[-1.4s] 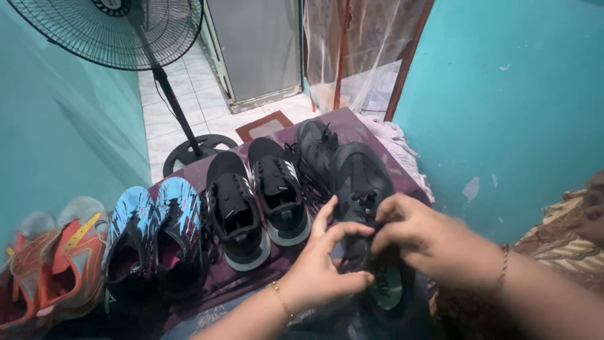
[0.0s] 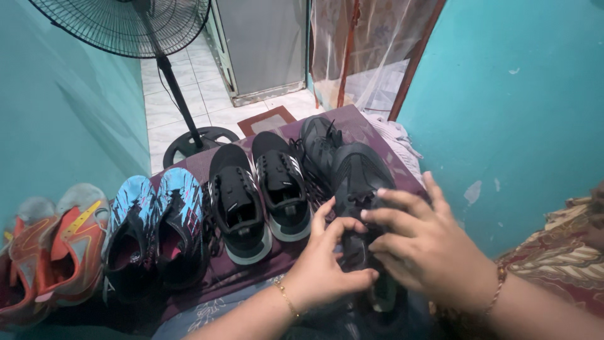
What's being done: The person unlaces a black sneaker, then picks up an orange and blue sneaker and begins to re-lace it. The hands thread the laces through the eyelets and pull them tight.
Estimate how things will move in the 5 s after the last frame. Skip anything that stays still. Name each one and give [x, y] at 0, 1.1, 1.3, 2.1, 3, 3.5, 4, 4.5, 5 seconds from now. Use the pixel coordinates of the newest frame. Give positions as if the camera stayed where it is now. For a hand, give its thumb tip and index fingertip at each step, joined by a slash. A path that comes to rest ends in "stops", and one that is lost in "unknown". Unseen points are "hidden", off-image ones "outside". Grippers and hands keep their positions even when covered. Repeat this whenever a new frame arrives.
black shoelace: [364, 213] [400, 228] [438, 219] [374, 217] [368, 220] [377, 219] [374, 216] [373, 207] [346, 222]
left hand: [375, 277]/[362, 229] [377, 279]/[367, 230] [381, 281]/[362, 223] [357, 255]/[359, 216] [353, 210]/[360, 226] [390, 242]/[379, 249] [379, 255]/[367, 234] [378, 245]/[376, 238] [324, 192]/[328, 192]
right hand: [383, 261]/[377, 250] [415, 204]/[408, 200] [455, 167]/[452, 170] [397, 260]/[392, 185] [408, 261]/[388, 181] [401, 264]/[385, 184] [395, 269]/[382, 177] [398, 294]/[409, 229] [394, 291]/[404, 239]

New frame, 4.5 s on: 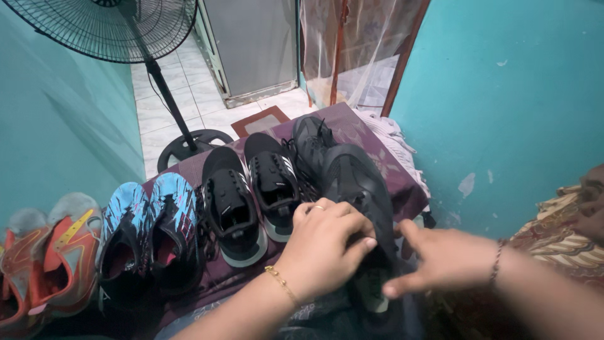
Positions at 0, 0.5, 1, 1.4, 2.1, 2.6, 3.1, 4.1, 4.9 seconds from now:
black shoelace: [362, 208] [336, 224] [362, 218] [360, 214] [381, 211] [358, 217] [358, 216] [371, 215] [360, 216]
left hand: [368, 246]/[366, 239] [312, 196]/[316, 195] [354, 263]/[348, 193] [351, 278]/[350, 200] [362, 280]/[348, 196] [366, 283]/[351, 200] [368, 282]/[350, 199] [360, 277]/[347, 198] [334, 251]/[346, 203]
right hand: [390, 295]/[402, 228] [387, 292]/[397, 238] [383, 249]/[380, 191] [392, 255]/[381, 251] [419, 175]/[413, 190] [370, 260]/[374, 247] [370, 262]/[372, 251] [390, 226]/[389, 222] [380, 260]/[388, 190]

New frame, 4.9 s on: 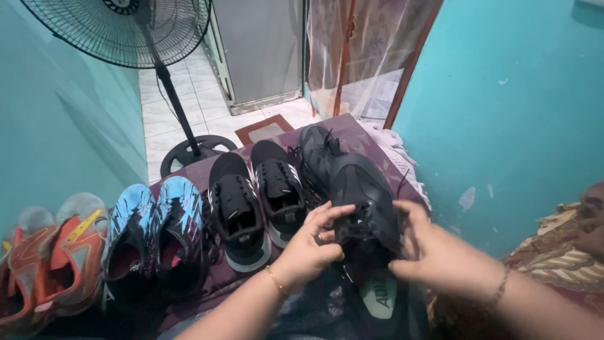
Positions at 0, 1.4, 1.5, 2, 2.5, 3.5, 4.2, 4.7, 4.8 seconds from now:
black shoelace: [366, 222] [369, 219] [355, 233] [370, 219] [372, 217] [348, 242] [369, 217] [380, 216] [373, 217]
left hand: [339, 255]/[353, 208] [377, 240]/[375, 240] [362, 212]/[368, 214] [375, 243]/[364, 224] [376, 243]/[364, 238] [305, 188]/[282, 168] [353, 269]/[360, 200] [361, 268]/[360, 199] [363, 269]/[361, 198]
right hand: [385, 265]/[394, 197] [395, 265]/[395, 188] [396, 264]/[397, 189] [393, 266]/[391, 189] [392, 268]/[388, 191] [382, 260]/[380, 192] [400, 254]/[374, 240] [398, 207]/[400, 211] [394, 215]/[395, 203]

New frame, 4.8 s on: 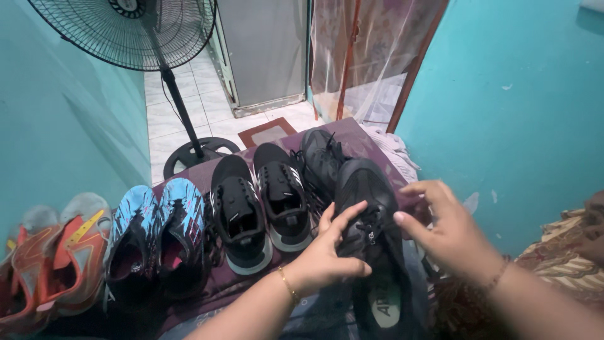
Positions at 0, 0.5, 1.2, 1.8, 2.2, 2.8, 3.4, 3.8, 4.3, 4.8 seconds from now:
black shoelace: [376, 219] [391, 218] [368, 222] [398, 211] [370, 219] [389, 223] [368, 219] [380, 223] [365, 216] [375, 219]
left hand: [366, 272]/[364, 200] [367, 272]/[363, 201] [370, 272]/[365, 203] [369, 273]/[365, 201] [374, 271]/[367, 199] [362, 273]/[356, 205] [345, 247]/[357, 209] [378, 253]/[375, 241] [351, 205]/[347, 198] [376, 237]/[365, 236]
right hand: [397, 218]/[398, 205] [422, 191]/[417, 194] [375, 260]/[376, 242] [431, 183]/[435, 166] [380, 243]/[383, 236] [421, 192]/[429, 171] [407, 259]/[407, 233] [404, 262]/[401, 236] stops

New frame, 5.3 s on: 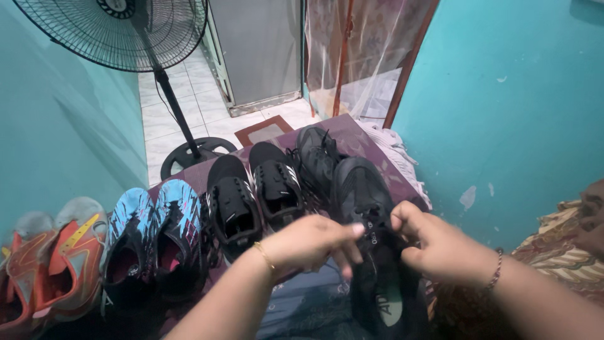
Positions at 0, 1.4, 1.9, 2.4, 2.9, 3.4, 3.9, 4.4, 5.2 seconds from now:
black shoelace: [362, 221] [359, 213] [365, 215] [343, 232] [373, 220] [378, 215] [374, 215] [409, 204] [413, 201]
left hand: [354, 228]/[350, 254] [344, 205]/[344, 194] [372, 233]/[358, 227] [316, 195]/[295, 166] [382, 253]/[362, 200] [372, 255]/[356, 196] [380, 267]/[363, 203] [378, 269]/[362, 202] [376, 271]/[362, 204]
right hand: [405, 255]/[395, 228] [402, 254]/[393, 227] [401, 257]/[397, 231] [398, 250]/[391, 227] [391, 250]/[381, 234] [392, 223]/[394, 225] [393, 236]/[391, 219] [429, 176]/[426, 180] [419, 188]/[424, 173]

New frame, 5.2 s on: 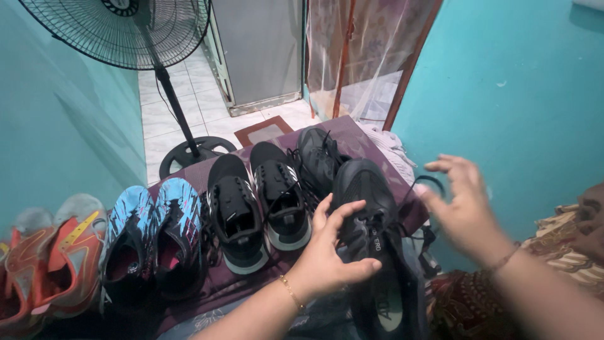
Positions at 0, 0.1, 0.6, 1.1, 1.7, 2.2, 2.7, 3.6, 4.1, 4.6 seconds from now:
black shoelace: [412, 200] [380, 217] [424, 194] [365, 214] [374, 215] [357, 204] [368, 215] [367, 222] [325, 225] [352, 222]
left hand: [375, 269]/[361, 203] [375, 268]/[360, 202] [370, 267]/[358, 201] [344, 247]/[348, 200] [374, 235]/[367, 223] [340, 194]/[342, 198] [377, 235]/[356, 232] [372, 241]/[350, 238] [292, 161]/[305, 171] [349, 220]/[344, 217]
right hand: [418, 188]/[422, 173] [396, 224]/[396, 203] [446, 162]/[446, 163] [394, 240]/[399, 203] [394, 246]/[403, 232] stops

